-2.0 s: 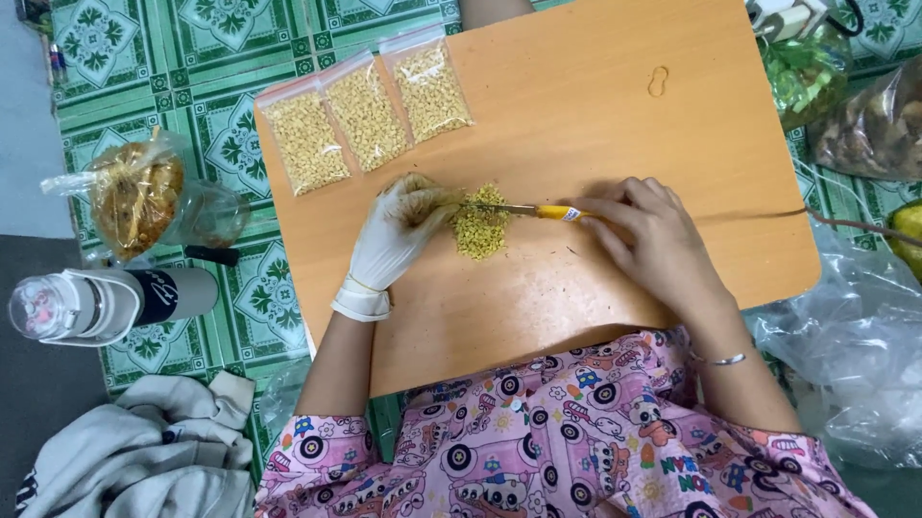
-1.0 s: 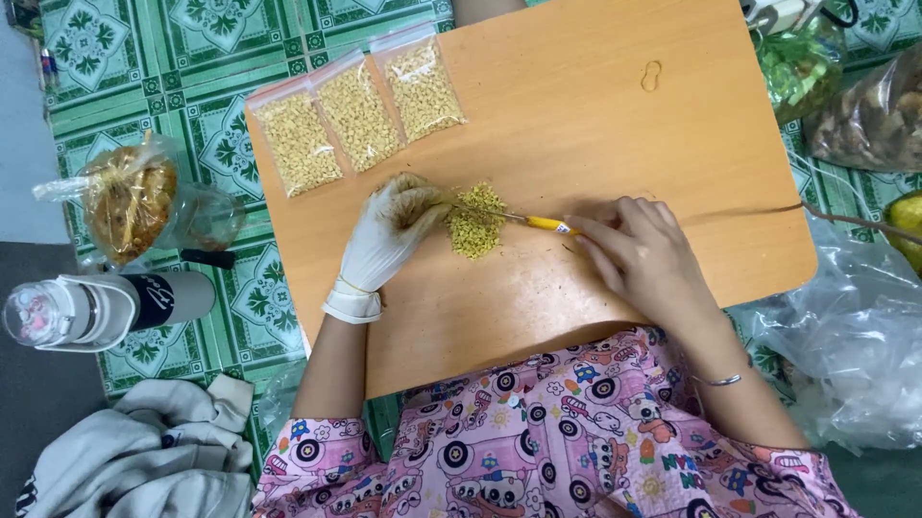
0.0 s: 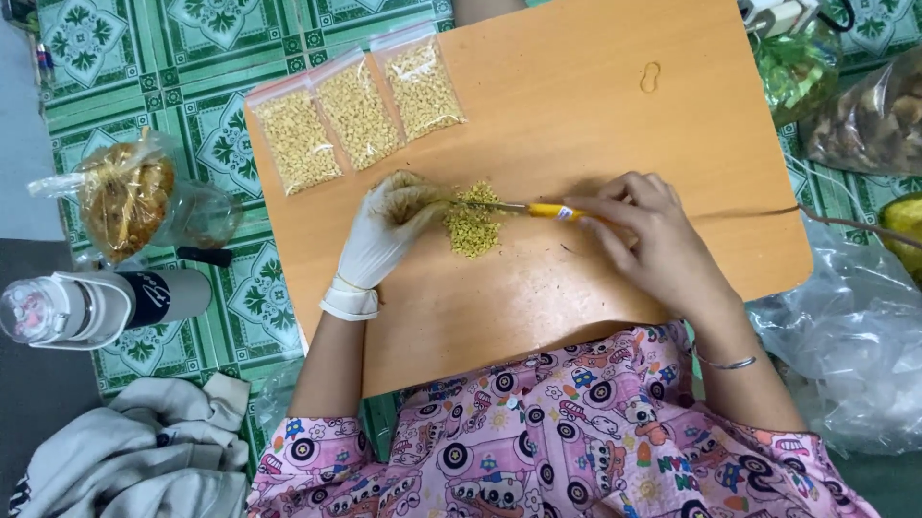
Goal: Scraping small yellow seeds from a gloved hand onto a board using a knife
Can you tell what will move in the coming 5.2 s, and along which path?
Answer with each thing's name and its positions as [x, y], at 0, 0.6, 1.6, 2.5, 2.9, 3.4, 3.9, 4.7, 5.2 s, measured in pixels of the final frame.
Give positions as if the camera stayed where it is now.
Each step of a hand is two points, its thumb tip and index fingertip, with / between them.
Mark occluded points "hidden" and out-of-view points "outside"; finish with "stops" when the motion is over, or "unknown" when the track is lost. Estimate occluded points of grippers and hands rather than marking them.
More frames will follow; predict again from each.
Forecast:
yellow-handled knife: [542, 210] [536, 202] [539, 205] [533, 222] [534, 225] [534, 222] [535, 231] [530, 234] [536, 226]
right hand: [585, 226]/[574, 209] [583, 217]/[566, 201] [577, 218]/[566, 203] [577, 241]/[569, 228] [570, 242]/[570, 231] [572, 235]/[570, 222] [576, 245]/[572, 232] [577, 249]/[572, 237] [580, 237]/[574, 225]

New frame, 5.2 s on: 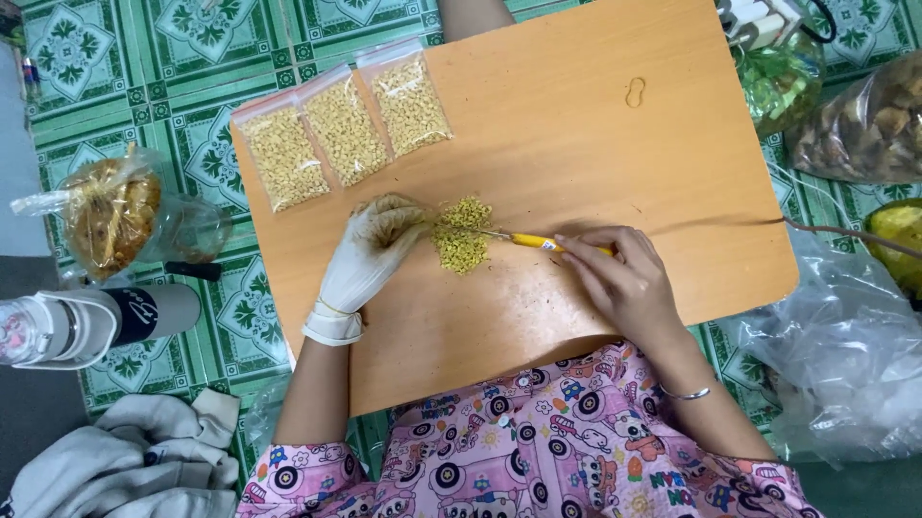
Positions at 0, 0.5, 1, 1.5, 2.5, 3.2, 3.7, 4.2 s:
yellow-handled knife: [526, 240] [525, 238] [526, 244] [525, 243] [527, 229] [525, 217] stops
right hand: [571, 253]/[565, 241] [569, 251]/[563, 239] [567, 254]/[562, 242] [562, 255]/[559, 246] [569, 242]/[566, 233] [576, 223]/[560, 215] stops

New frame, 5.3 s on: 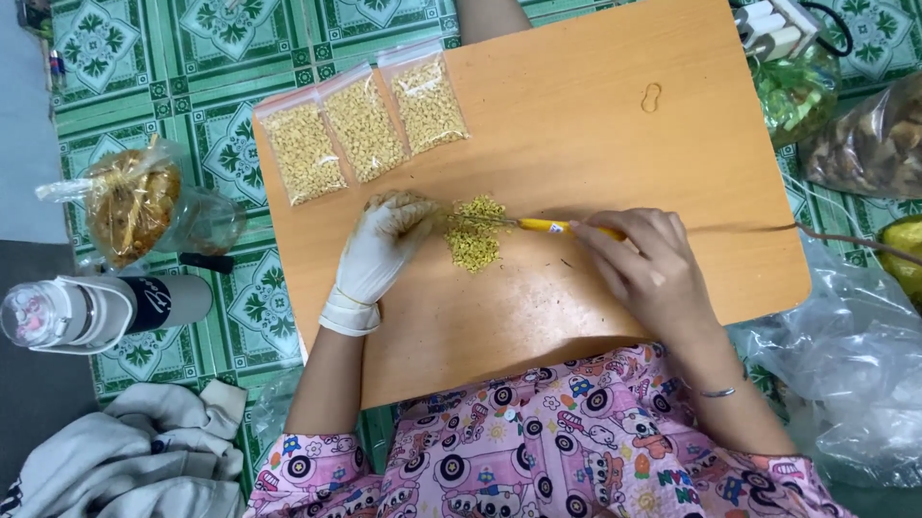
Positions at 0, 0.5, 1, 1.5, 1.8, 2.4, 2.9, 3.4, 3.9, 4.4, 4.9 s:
yellow-handled knife: [534, 224] [540, 216] [542, 217] [541, 203] [540, 201] [535, 182] [528, 159] [533, 202] [531, 235] [527, 255] [537, 244]
left hand: [434, 218]/[444, 213] [438, 215]/[445, 214] [442, 212]/[447, 217] [440, 215]/[447, 218] [439, 217]/[448, 212] [438, 217]/[445, 210] [434, 200]/[439, 188] [442, 215]/[446, 208] [441, 222]/[440, 225] [438, 237]/[435, 230] [443, 235]/[441, 229]
right hand: [588, 235]/[579, 229] [597, 224]/[581, 217] [587, 225]/[576, 219] [595, 209]/[578, 199] [584, 204]/[574, 188] [581, 178]/[564, 169] [578, 153]/[563, 145] [573, 208]/[566, 193] [573, 249]/[562, 236] [571, 275]/[561, 257] [574, 257]/[568, 240]

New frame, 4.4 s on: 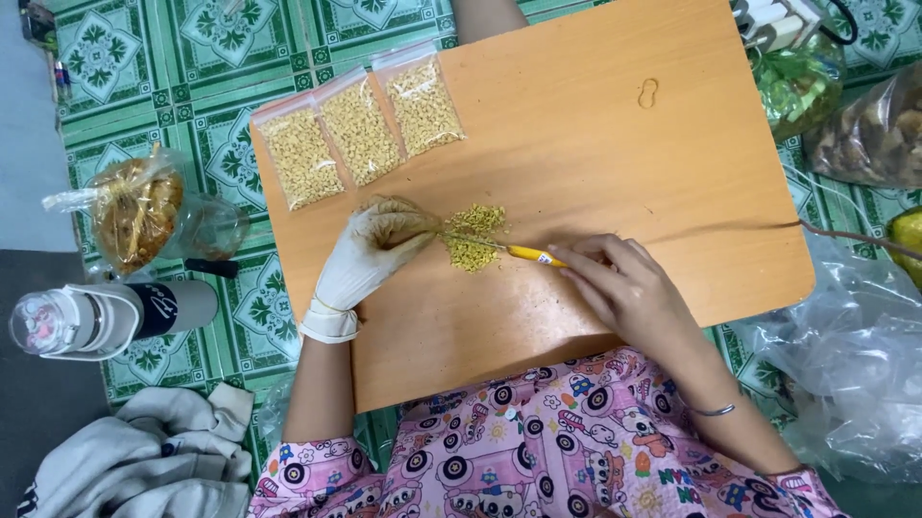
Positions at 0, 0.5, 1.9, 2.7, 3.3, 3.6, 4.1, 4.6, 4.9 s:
yellow-handled knife: [523, 252] [533, 240] [526, 233] [540, 226] [538, 225] [536, 221] stops
right hand: [568, 270]/[557, 253] [570, 253]/[564, 236] [571, 245]/[556, 228] [579, 233]/[565, 216] [577, 231]/[561, 216] [580, 231]/[564, 213] [581, 231]/[562, 214] [578, 232]/[560, 218] [581, 226]/[560, 210]

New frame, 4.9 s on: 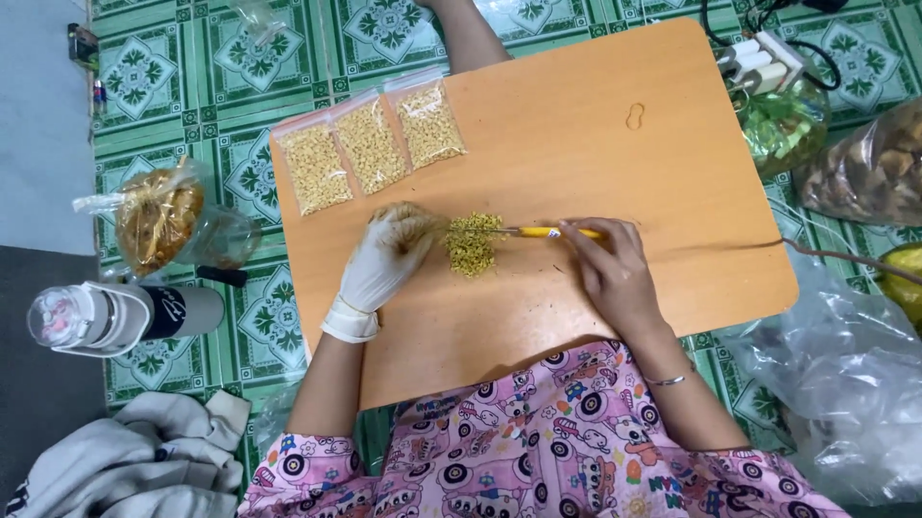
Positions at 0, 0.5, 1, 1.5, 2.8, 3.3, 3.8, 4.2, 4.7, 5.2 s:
yellow-handled knife: [532, 232] [532, 231] [532, 231] [532, 227] [539, 210] [535, 220] [526, 233] [533, 223] stops
left hand: [436, 238]/[444, 229] [440, 240]/[446, 234] [438, 239]/[444, 230] [440, 234]/[444, 226] [448, 216]/[451, 204] [440, 224]/[447, 214] [433, 237]/[441, 227] [439, 225]/[446, 215] stops
right hand: [579, 242]/[560, 225] [580, 243]/[559, 226] [581, 241]/[560, 227] [581, 237]/[559, 222] [594, 227]/[571, 208] [579, 232]/[563, 214] [561, 243]/[556, 229] [572, 236]/[561, 218] stops

